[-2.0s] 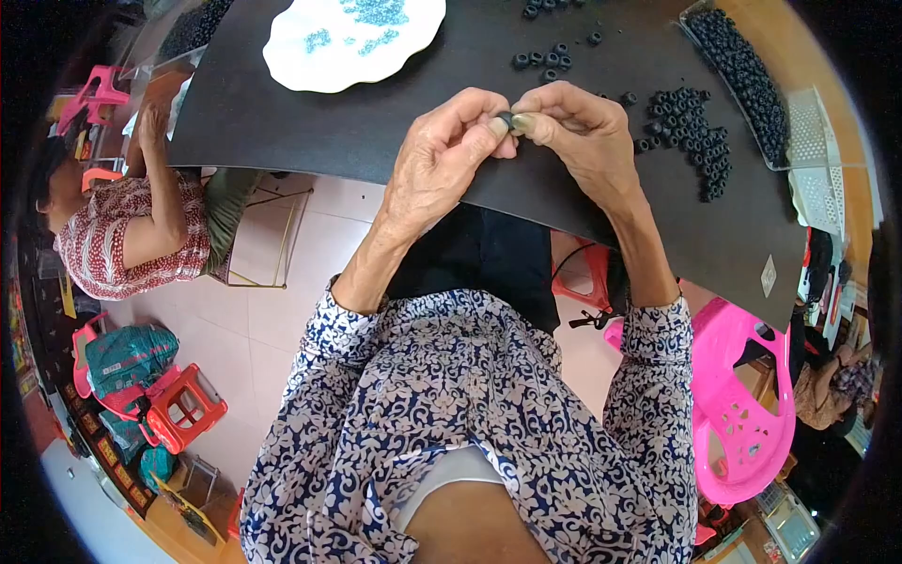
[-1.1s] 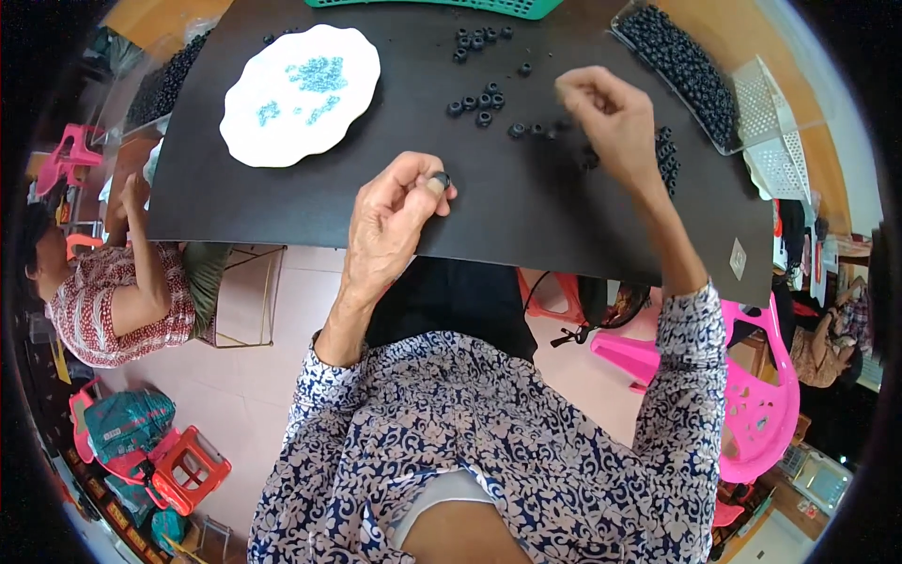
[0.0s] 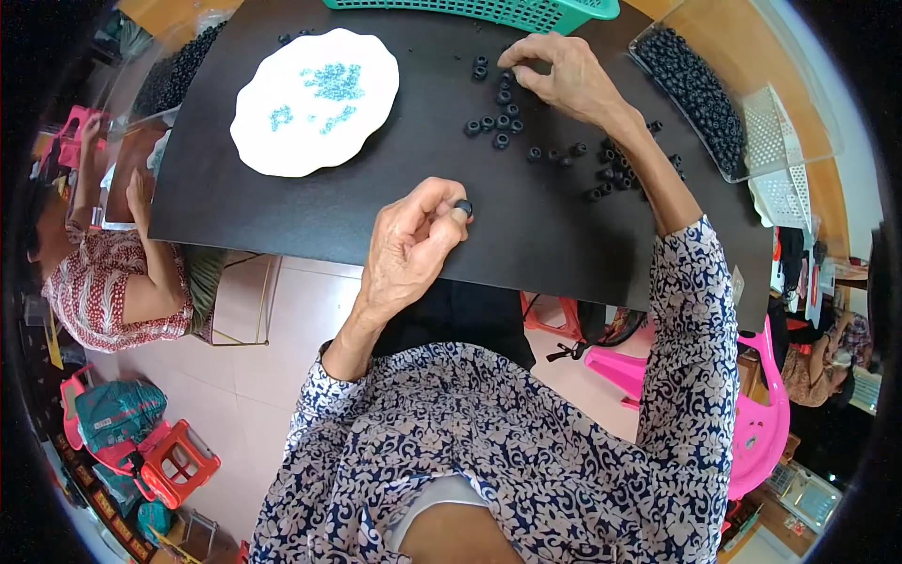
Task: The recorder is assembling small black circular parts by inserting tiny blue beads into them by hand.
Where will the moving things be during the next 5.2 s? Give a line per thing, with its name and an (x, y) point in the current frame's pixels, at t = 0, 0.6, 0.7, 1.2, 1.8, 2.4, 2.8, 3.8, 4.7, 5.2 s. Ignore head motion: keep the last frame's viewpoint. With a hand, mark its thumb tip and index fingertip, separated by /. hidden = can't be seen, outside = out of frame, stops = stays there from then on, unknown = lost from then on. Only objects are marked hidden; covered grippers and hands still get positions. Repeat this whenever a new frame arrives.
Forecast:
black ring-shaped part: (462, 207) (467, 210) (466, 210) (458, 213) (444, 186) (455, 178) (438, 173) (457, 185) (459, 186) (465, 195)
small black insert piece: hidden hidden hidden (491, 126) (464, 162) (475, 167) (500, 182) (545, 214) (524, 205) (490, 196)
left hand: (456, 211)/(464, 212) (464, 215)/(465, 214) (460, 215)/(460, 212) (452, 215)/(458, 213) (438, 187)/(455, 192) (445, 181)/(462, 183) (431, 177)/(446, 175) (450, 187)/(463, 186) (455, 191)/(462, 185) (460, 200)/(464, 193)
right hand: (518, 67)/(508, 56) (521, 86)/(509, 71) (513, 89)/(502, 76) (504, 124)/(488, 112) (478, 173)/(460, 149) (485, 170)/(473, 156) (505, 166)/(496, 152) (565, 216)/(552, 198) (529, 220)/(529, 203) (500, 213)/(497, 194)

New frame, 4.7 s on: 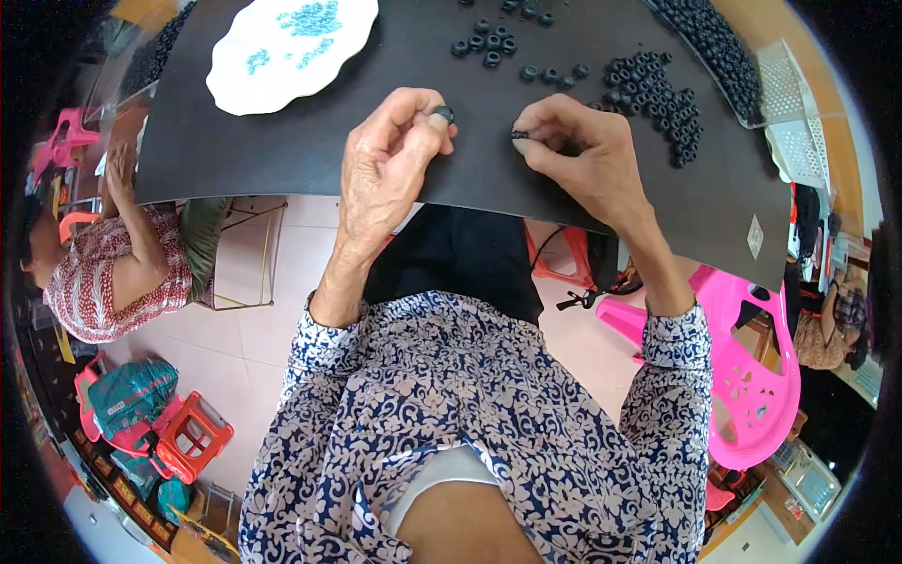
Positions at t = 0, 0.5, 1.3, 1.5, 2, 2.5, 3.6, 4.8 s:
black ring-shaped part: (443, 114) (450, 124) (449, 151) (454, 165) (444, 170) (437, 166) (457, 131) (465, 124)
small black insert piece: (520, 135) (479, 125) (464, 154) (468, 168) (457, 175) (450, 171) (475, 136) (478, 134)
left hand: (437, 120)/(446, 114) (444, 128)/(450, 122) (445, 164)/(447, 147) (447, 174)/(449, 157) (437, 178)/(448, 162) (432, 171)/(443, 160) (443, 128)/(465, 128) (458, 122)/(475, 124)
right hand: (527, 151)/(526, 133) (491, 142)/(487, 121) (479, 166)/(472, 145) (482, 175)/(474, 155) (470, 186)/(464, 166) (465, 181)/(459, 161) (484, 151)/(481, 126) (481, 150)/(484, 127)

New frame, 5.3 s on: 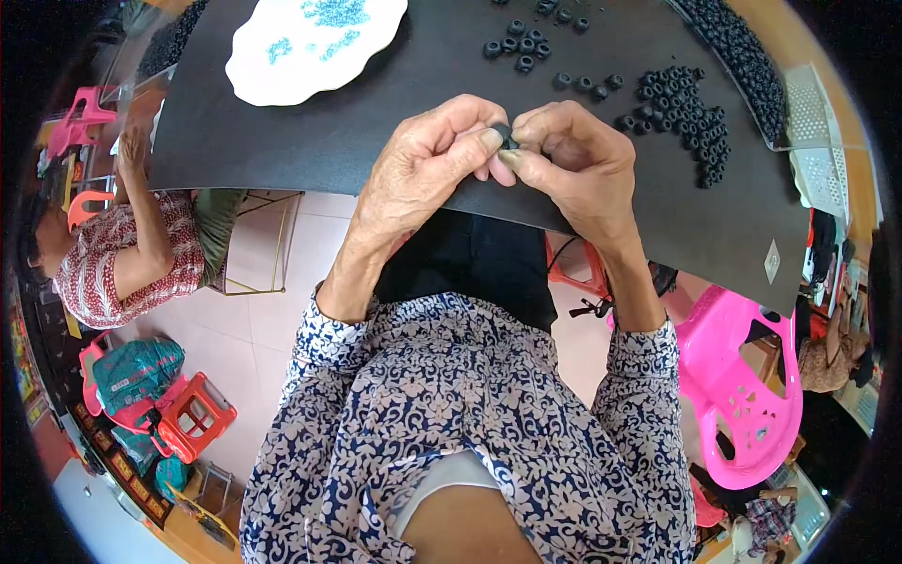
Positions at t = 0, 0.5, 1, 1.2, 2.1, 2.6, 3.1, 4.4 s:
black ring-shaped part: (502, 134) (503, 144) (499, 137) (497, 140) (500, 129) (503, 116) (506, 107) hidden
left hand: (496, 130)/(509, 131) (492, 139)/(515, 144) (491, 121)/(508, 156) (488, 126)/(505, 157) (493, 120)/(498, 162) (485, 103)/(510, 131) (488, 100)/(512, 131) (477, 116)/(499, 119)
right hand: (513, 160)/(518, 140) (508, 173)/(498, 124) (502, 159)/(496, 125) (499, 158)/(498, 132) (504, 146)/(497, 115) (500, 143)/(497, 98) (514, 124)/(505, 95) (671, 5)/outside

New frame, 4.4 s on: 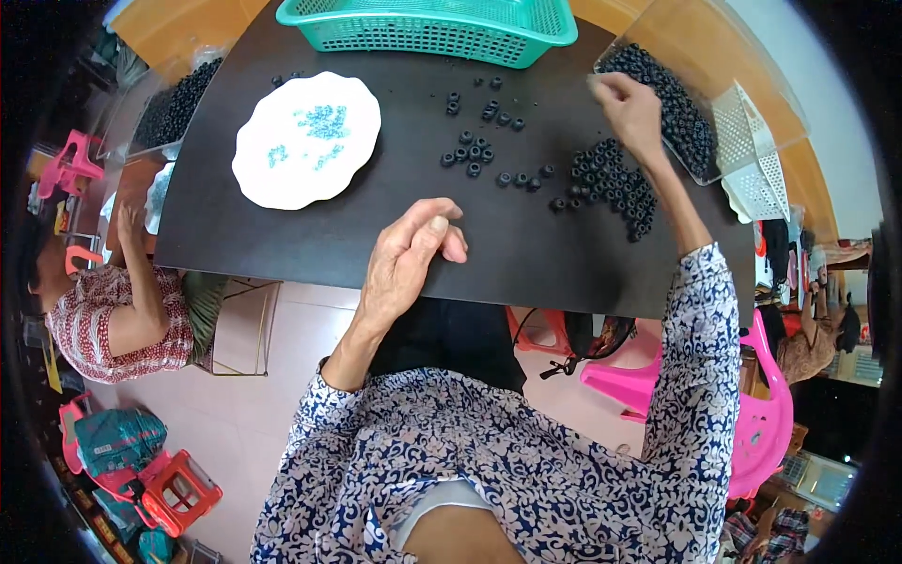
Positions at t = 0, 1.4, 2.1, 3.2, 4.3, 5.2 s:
black ring-shaped part: (454, 97) (443, 85) (442, 202) (439, 215) (428, 220) (432, 221)
left hand: (440, 217)/(457, 217) (453, 231)/(465, 228) (437, 188)/(446, 189) (446, 219)/(455, 220) (461, 229)/(458, 225) (466, 234)/(462, 225)
right hand: (594, 84)/(597, 76) (469, 93)/(453, 82) (460, 197)/(439, 164) (463, 97)/(458, 86) (341, 118)/(333, 113) (303, 129)/(295, 124)

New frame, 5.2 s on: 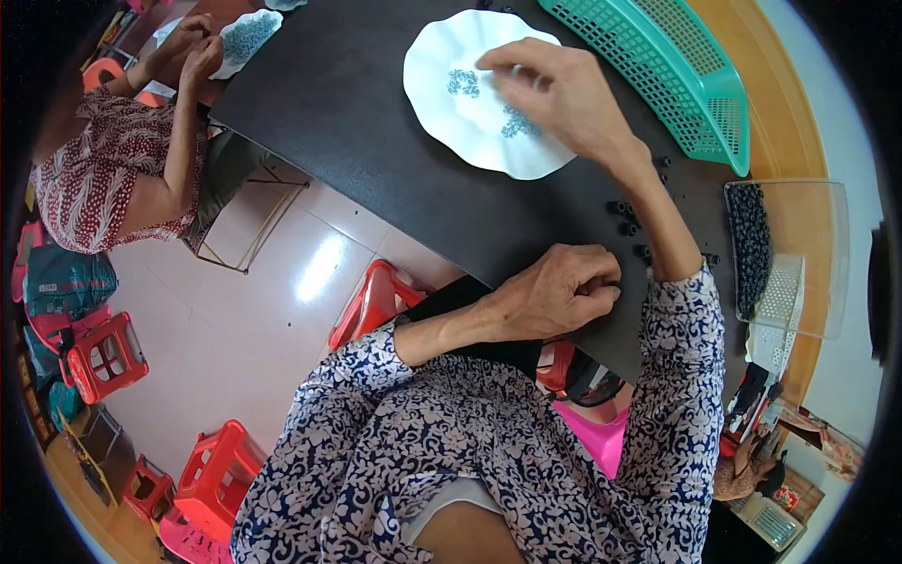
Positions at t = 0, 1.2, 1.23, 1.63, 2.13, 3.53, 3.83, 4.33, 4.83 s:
left hand: (608, 297)/(605, 284) (607, 301)/(607, 287) (608, 301)/(608, 287) (606, 302)/(606, 288) (603, 301)/(600, 288) (548, 397)/(562, 382) (546, 393)/(549, 383) (545, 385)/(543, 378) (540, 379)/(541, 369)
right hand: (505, 79)/(496, 65) (478, 82)/(465, 69) (480, 82)/(467, 70) (519, 70)/(511, 53) (510, 98)/(511, 50) (512, 228)/(499, 204) (537, 217)/(521, 200) (586, 96)/(581, 69) (586, 129)/(585, 114)

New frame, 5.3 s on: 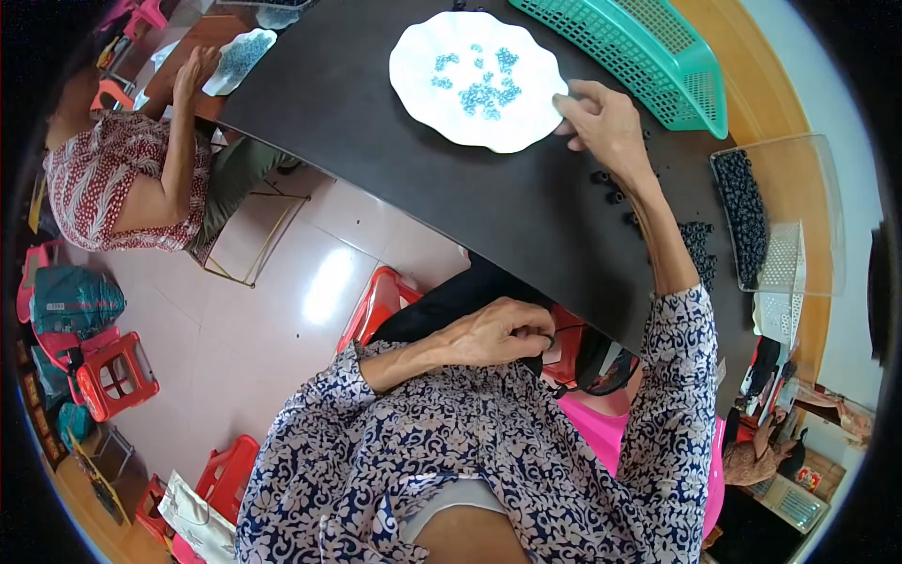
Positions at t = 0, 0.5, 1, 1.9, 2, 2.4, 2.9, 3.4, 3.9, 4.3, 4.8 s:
white scalloped plate of blue beads: (478, 82) (473, 70) (535, 69) (571, 129) (554, 140) (574, 138) (553, 145) (537, 146) (540, 142) stops
left hand: (543, 347)/(545, 336) (540, 342)/(542, 331) (530, 339)/(531, 330) (535, 356)/(532, 351) (534, 355)/(530, 350) (530, 355)/(527, 349) (523, 356)/(523, 351) (514, 359)/(516, 353) (518, 356)/(519, 351) (526, 349)/(528, 346) (530, 343)/(532, 338)
right hand: (560, 102)/(570, 90) (543, 84)/(538, 91) (606, 107)/(594, 111) (628, 176)/(611, 173) (625, 177)/(609, 174) (631, 177)/(614, 179) (630, 181)/(613, 183) (623, 182)/(607, 187) (622, 175)/(611, 190) (617, 173)/(607, 190) (614, 173)/(604, 184)

